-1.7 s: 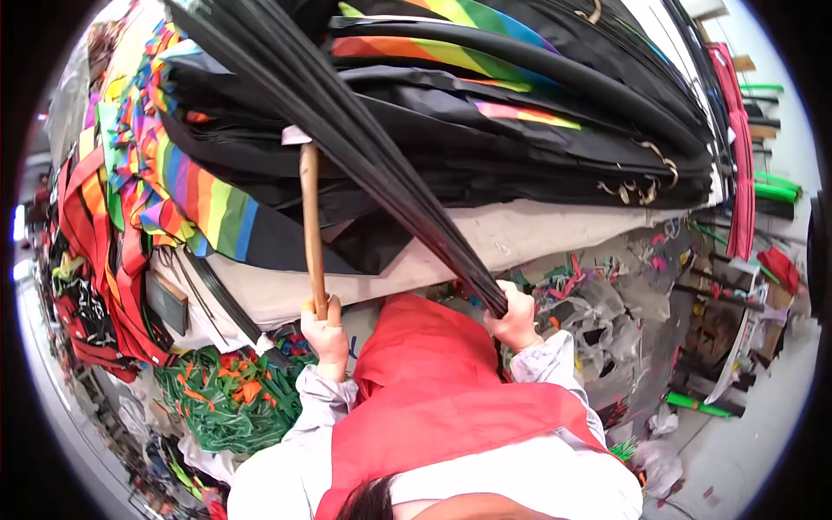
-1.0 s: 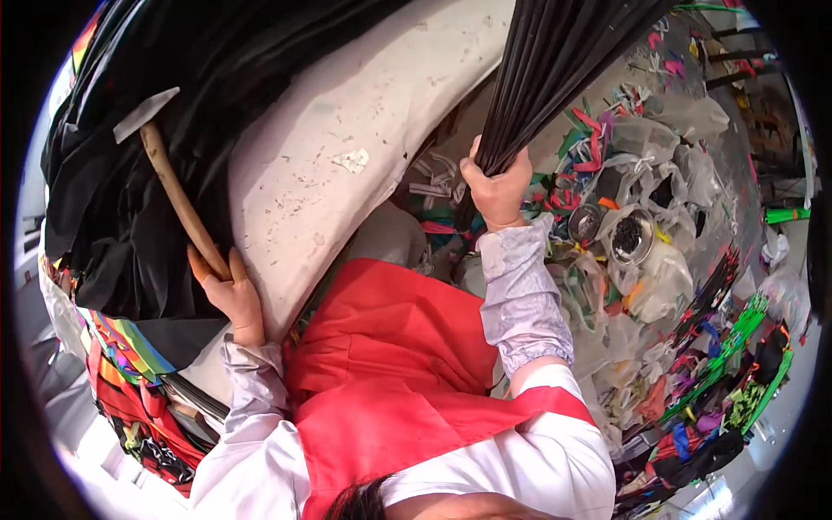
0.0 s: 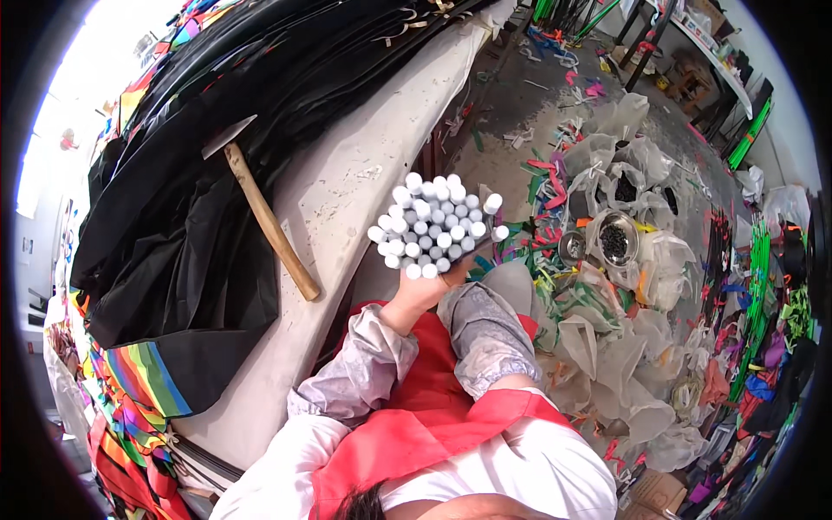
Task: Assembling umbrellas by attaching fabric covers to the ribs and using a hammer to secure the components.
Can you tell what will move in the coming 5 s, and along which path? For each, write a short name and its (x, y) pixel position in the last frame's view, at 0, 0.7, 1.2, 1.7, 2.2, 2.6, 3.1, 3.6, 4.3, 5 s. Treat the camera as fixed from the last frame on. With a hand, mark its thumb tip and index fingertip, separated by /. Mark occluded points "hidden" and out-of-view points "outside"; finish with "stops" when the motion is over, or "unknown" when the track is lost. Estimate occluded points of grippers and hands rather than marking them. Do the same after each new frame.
wooden-handled hammer: (260, 208) (260, 208) (260, 208) (363, 117) (607, 153) (574, 48) (752, 81) (616, 34) hidden hidden
bundle of black white-tipped rods: (435, 234) (473, 210) (402, 312) (393, 258) (490, 192) (488, 200) (508, 203) (504, 201) (514, 209) (503, 207)
left hand: (465, 266)/(455, 229) (502, 262)/(466, 204) (429, 284)/(408, 270) (423, 251)/(391, 237) (505, 206)/(471, 180) (502, 215)/(466, 186) (511, 220)/(477, 185) (515, 216)/(482, 181) (523, 218)/(492, 185) (510, 221)/(478, 188)
right hand: (432, 264)/(439, 248) (425, 274)/(438, 236) (285, 205)/(295, 196) (377, 172)/(382, 160) (604, 181)/(603, 189) (638, 107)/(652, 137) (515, 168)/(585, 172) (604, 74)/(649, 131) (597, 39)/(637, 70) unknown

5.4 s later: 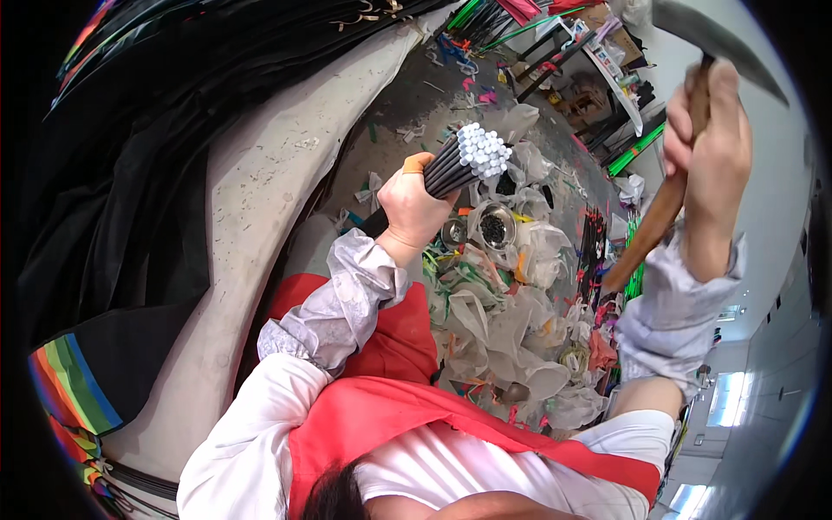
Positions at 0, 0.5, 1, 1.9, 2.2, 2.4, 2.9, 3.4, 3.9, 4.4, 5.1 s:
wooden-handled hammer: (695, 136) (547, 140) (708, 141) (570, 88) (547, 108) (652, 144) (570, 74) (657, 99) (552, 70) (640, 91) (563, 111)
bundle of black white-tipped rods: (449, 173) (440, 171) (445, 160) (435, 163) (433, 157) (443, 159) (443, 160) (447, 164) (436, 158) (444, 161) (414, 139)
left hand: (449, 188)/(431, 161) (448, 185)/(433, 163) (450, 188)/(446, 171) (445, 182)/(440, 166) (440, 185)/(435, 168) (448, 186)/(443, 169) (451, 183)/(445, 168) (452, 184)/(443, 167) (445, 180)/(439, 161) (450, 186)/(443, 167) (420, 163)/(409, 143)
right hand: (530, 121)/(538, 128) (531, 146)/(540, 158) (675, 91)/(645, 127) (567, 110)/(571, 120) (538, 118)/(546, 133) (675, 127)/(627, 141) (559, 98)/(563, 108) (577, 84)/(561, 111) (538, 83)/(557, 103) (547, 75)/(555, 109) (552, 44)/(552, 73)

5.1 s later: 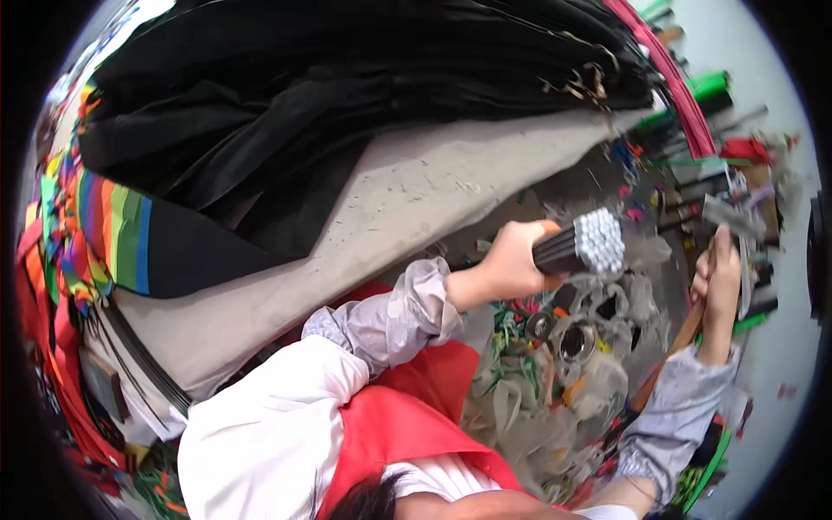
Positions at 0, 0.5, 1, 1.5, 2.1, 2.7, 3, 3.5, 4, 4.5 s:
wooden-handled hammer: (699, 302) (522, 65) (90, 336) (92, 360) hidden hidden hidden hidden hidden hidden
bundle of black white-tipped rods: (566, 250) outside hidden hidden (616, 232) (684, 102) (676, 66) (632, 24) (610, 13) (619, 16)
left hand: (557, 276)/(559, 251) (487, 200)/(460, 168) (124, 386)/(116, 381) (81, 353)/(72, 338) outside (619, 18)/(614, 30) (656, 53)/(650, 58) (636, 48)/(625, 51) (657, 59)/(648, 62) (574, 28)/(559, 39)
right hand: (727, 227)/(711, 256) (525, 108)/(507, 89) (101, 347)/(102, 343) (155, 380)/(181, 393) (633, 325)/(611, 294) (680, 204)/(673, 195) (684, 135)/(678, 131) (623, 70)/(621, 70) (604, 54)/(605, 54) (616, 41)/(614, 41)

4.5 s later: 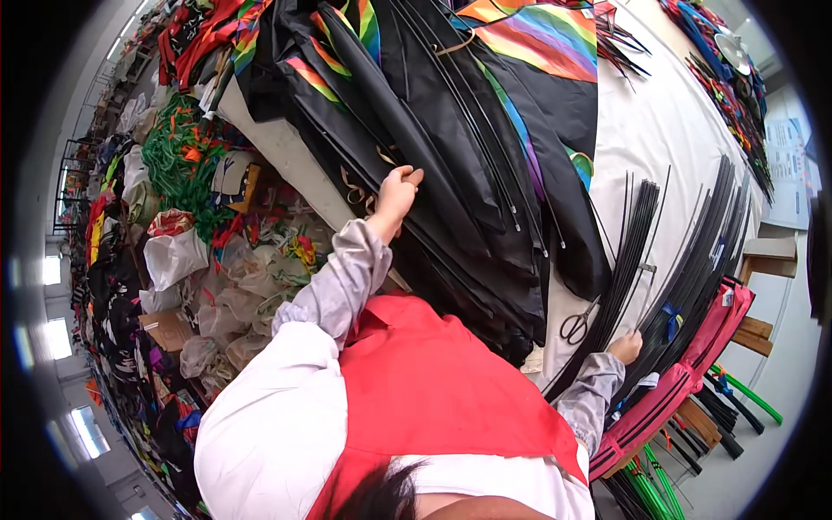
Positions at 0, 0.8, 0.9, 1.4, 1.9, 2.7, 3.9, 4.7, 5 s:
thin black rod: hidden (501, 171) (497, 163) (459, 217) (446, 266) (437, 267) (463, 161) hidden hidden
black and rainbow fabric cover: (410, 195) (439, 178) (437, 181) (424, 193) (426, 191) (422, 191) (461, 135) (486, 154) (486, 154)
left hand: (419, 175)/(411, 173) (404, 153)/(400, 160) (411, 156)/(408, 163) (365, 173)/(363, 180) (358, 166)/(350, 171) (379, 175)/(382, 184) (446, 104)/(440, 112) (364, 200)/(371, 207) (410, 225)/(410, 227)
right hand: (629, 329)/(631, 329) (520, 275)/(521, 261) (523, 268)/(523, 255) (519, 321)/(517, 320) (508, 357)/(507, 362) (499, 354)/(497, 361) (477, 209)/(483, 211) (601, 315)/(603, 320) (600, 320)/(603, 323)

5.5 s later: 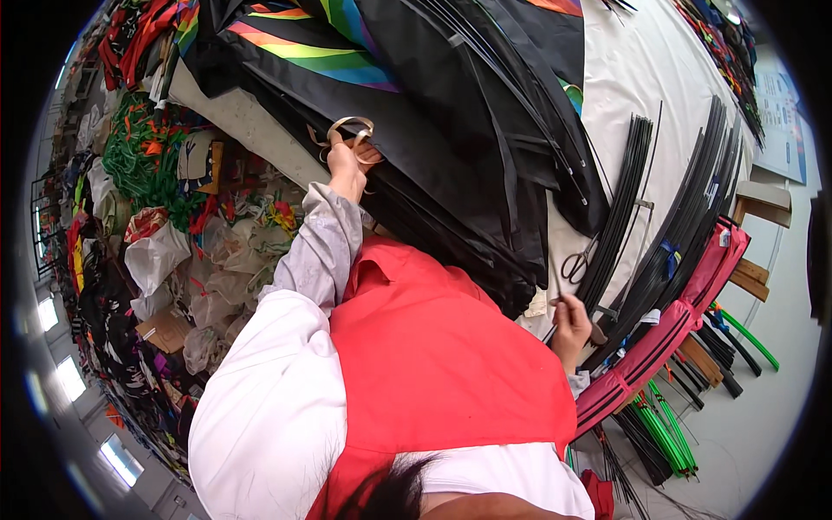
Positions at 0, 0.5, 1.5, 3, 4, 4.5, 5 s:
thin black rod: (546, 240) (467, 236) (455, 240) (466, 180) hidden hidden hidden
thin black rod: hidden hidden hidden hidden (668, 207) (462, 248) (456, 246)
black and rainbow fabric cover: (416, 149) (415, 148) (421, 153) (430, 119) (466, 97) stops
left hand: (354, 134)/(361, 141) (381, 149)/(387, 158) (379, 142)/(388, 155) (422, 100)/(420, 113) (357, 169)/(358, 175) (380, 162)/(385, 174) (387, 158)/(389, 175)
right hand: (562, 305)/(562, 295) (538, 330)/(536, 335) (532, 330)/(530, 335) (512, 258)/(514, 270) (628, 276)/(631, 268) (533, 333)/(531, 339) (530, 329)/(527, 335)

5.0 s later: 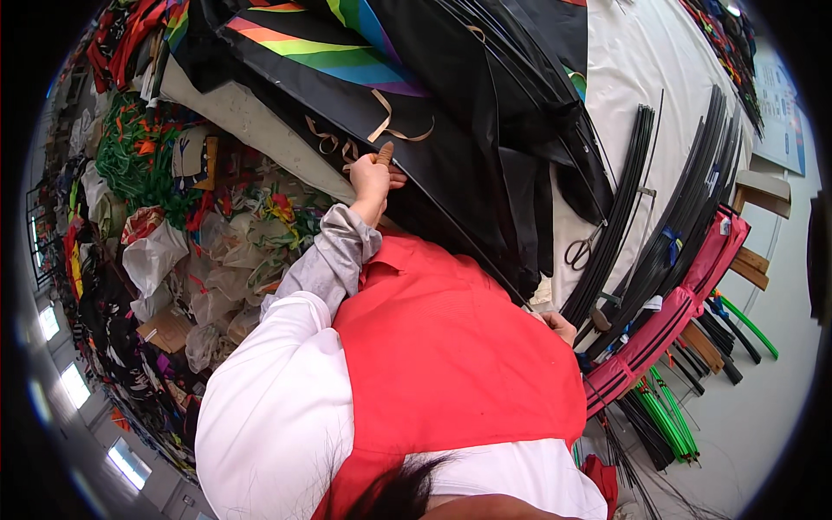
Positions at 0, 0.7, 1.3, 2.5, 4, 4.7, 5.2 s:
thin black rod: (462, 234) (471, 208) hidden hidden hidden hidden hidden
thin black rod: hidden hidden hidden (452, 195) (523, 104) (513, 117) (513, 117)
thin black rod: hidden hidden hidden hidden hidden (668, 198) (433, 204)
black and rainbow fabric cover: (435, 156) (437, 127) (489, 85) (503, 84) (503, 84) hidden hidden
black and rainbow fabric cover: hidden hidden (406, 102) (424, 133) (476, 82) stops
black and rainbow fabric cover: hidden hidden hidden hidden (433, 151) (433, 151) (403, 127)
left hand: (390, 146)/(392, 163) (414, 113)/(412, 122) (486, 75)/(478, 60) (376, 105)/(379, 116) (451, 36)/(437, 40) (339, 123)/(340, 127) (350, 112)/(353, 125)
right hand: (537, 317)/(534, 323) (542, 333)/(545, 336) (616, 225)/(622, 226) (525, 287)/(524, 291) (617, 186)/(623, 182) (625, 270)/(625, 263) (516, 289)/(515, 294)

